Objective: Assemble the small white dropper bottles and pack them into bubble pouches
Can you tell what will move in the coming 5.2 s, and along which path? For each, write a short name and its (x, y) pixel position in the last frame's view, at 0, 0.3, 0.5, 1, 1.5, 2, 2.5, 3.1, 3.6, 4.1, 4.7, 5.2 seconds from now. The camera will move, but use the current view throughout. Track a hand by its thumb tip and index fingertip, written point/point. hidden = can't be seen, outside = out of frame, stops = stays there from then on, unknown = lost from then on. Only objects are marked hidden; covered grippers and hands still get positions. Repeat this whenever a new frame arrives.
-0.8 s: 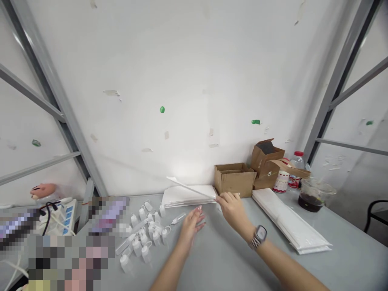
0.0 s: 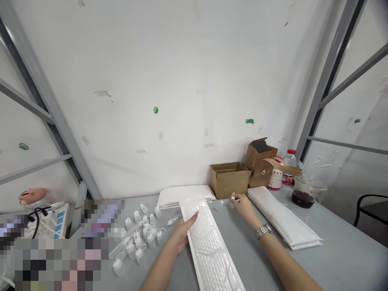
white bubble pouch: (209, 247) (207, 248) (208, 249) (203, 252) (203, 249) (204, 250) stops
small white dropper bottle: (233, 199) (222, 203) (219, 204) (214, 214) hidden hidden hidden hidden hidden hidden hidden hidden
small white dropper bottle: (218, 205) (218, 205) (218, 205) (218, 205) (217, 204) (223, 205) (217, 203) (216, 213) hidden hidden hidden hidden
small white dropper bottle: (172, 221) (172, 221) (172, 221) (172, 221) (172, 221) (172, 221) (172, 221) (172, 221) (172, 221) (173, 223) (219, 206) hidden
left hand: (198, 212)/(200, 213) (207, 226)/(208, 224) (211, 229)/(211, 227) (206, 217)/(208, 229) (199, 213)/(204, 223) (201, 215)/(203, 222) (209, 221)/(214, 230) (206, 218)/(211, 226) (206, 220)/(208, 229) unknown
right hand: (228, 195)/(231, 198) (227, 198)/(224, 196) (221, 205)/(219, 198) (216, 215)/(212, 212) (219, 203)/(216, 200) (225, 205)/(222, 201) (220, 203)/(217, 198) (214, 209)/(215, 206) (201, 206)/(197, 202) (175, 218)/(177, 219) (218, 201)/(219, 195) (209, 210)/(210, 213)

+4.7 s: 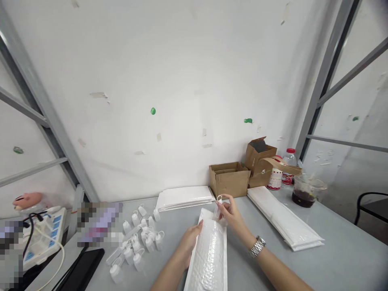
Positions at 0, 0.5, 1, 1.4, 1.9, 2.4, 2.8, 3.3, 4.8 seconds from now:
white bubble pouch: (208, 255) (206, 256) (203, 252) (201, 256) (201, 259) (206, 262) (293, 206) (280, 210) (282, 213)
left hand: (205, 221)/(211, 228) (204, 220)/(210, 223) (200, 214)/(205, 222) (198, 216)/(200, 223) (199, 217)/(199, 224) (201, 218)/(205, 224) (193, 216)/(196, 213) stops
right hand: (217, 203)/(218, 197) (209, 212)/(210, 215) (212, 211)/(210, 215) (211, 216)/(203, 214) (205, 224)/(205, 216) (218, 232)/(216, 233) (345, 224)/(334, 219) (321, 242)/(305, 237) (198, 204)/(196, 193)

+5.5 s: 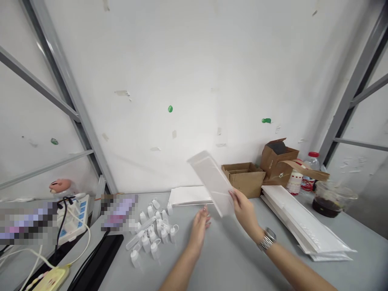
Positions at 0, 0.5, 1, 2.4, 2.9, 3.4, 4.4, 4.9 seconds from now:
white bubble pouch: (212, 183) (226, 256) (221, 246) (208, 250) (218, 254) (218, 253) (212, 255) (214, 255)
small white dropper bottle: (164, 235) (164, 235) (164, 235) (164, 235) (178, 223) (191, 210) hidden hidden
left hand: (205, 207)/(208, 208) (211, 216)/(214, 221) (207, 211)/(208, 211) (208, 210)/(210, 220) (207, 205)/(205, 207) (214, 216)/(214, 220) (215, 215)/(216, 225) unknown
right hand: (232, 194)/(228, 188) (200, 221)/(194, 215) (183, 207)/(181, 205) (218, 206)/(223, 219) unknown

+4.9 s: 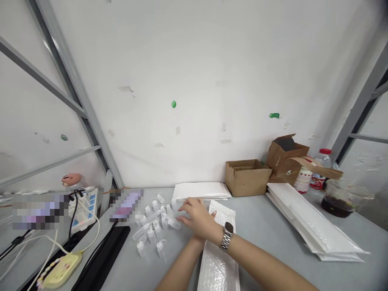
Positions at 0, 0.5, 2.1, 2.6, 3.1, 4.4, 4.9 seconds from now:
white bubble pouch: (218, 250) (219, 250) (218, 247) (219, 245) (218, 246) (319, 211) (308, 211)
small white dropper bottle: (165, 222) (188, 210) (219, 208) hidden hidden hidden hidden
right hand: (179, 215)/(180, 211) (188, 210)/(187, 206) (221, 204)/(222, 211) (222, 204)/(224, 203) (227, 201)/(220, 209) (355, 242)/(342, 229) (344, 243)/(330, 229)

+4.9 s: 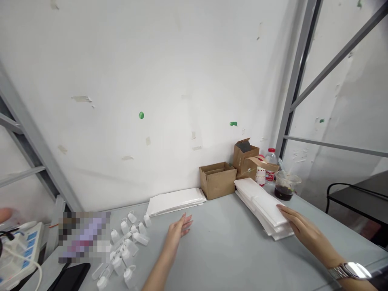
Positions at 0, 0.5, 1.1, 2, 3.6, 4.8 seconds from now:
white bubble pouch: (176, 200) (176, 200) (174, 200) (179, 180) (195, 261) (186, 257)
small white dropper bottle: (130, 279) (130, 279) (130, 279) (130, 279) (178, 219) hidden
left hand: (186, 213)/(191, 215) (187, 214)/(191, 216) (182, 215)/(184, 215) (182, 212)/(183, 212) (186, 218)/(187, 215) (184, 213)/(189, 222)
right hand: (287, 222)/(278, 213) (299, 229)/(278, 209) (189, 205)/(190, 196) (202, 188)/(201, 190) (182, 214)/(178, 215) (192, 220)/(200, 231)

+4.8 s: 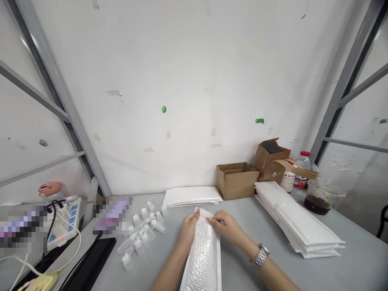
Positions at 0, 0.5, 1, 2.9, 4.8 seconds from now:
white bubble pouch: (202, 253) (215, 259) (211, 255) (214, 252) (215, 241)
small white dropper bottle: (149, 233) (149, 233) (179, 200) hidden hidden
small white dropper bottle: (158, 226) (158, 226) (158, 226) (161, 214) hidden
left hand: (201, 209)/(205, 219) (204, 215)/(208, 215) (208, 220)/(207, 221) (204, 212)/(202, 210) (206, 215)/(204, 198)
right hand: (208, 217)/(216, 230) (173, 203)/(174, 196) (183, 190)/(179, 195) (164, 214)/(164, 210) (218, 226)/(217, 209)

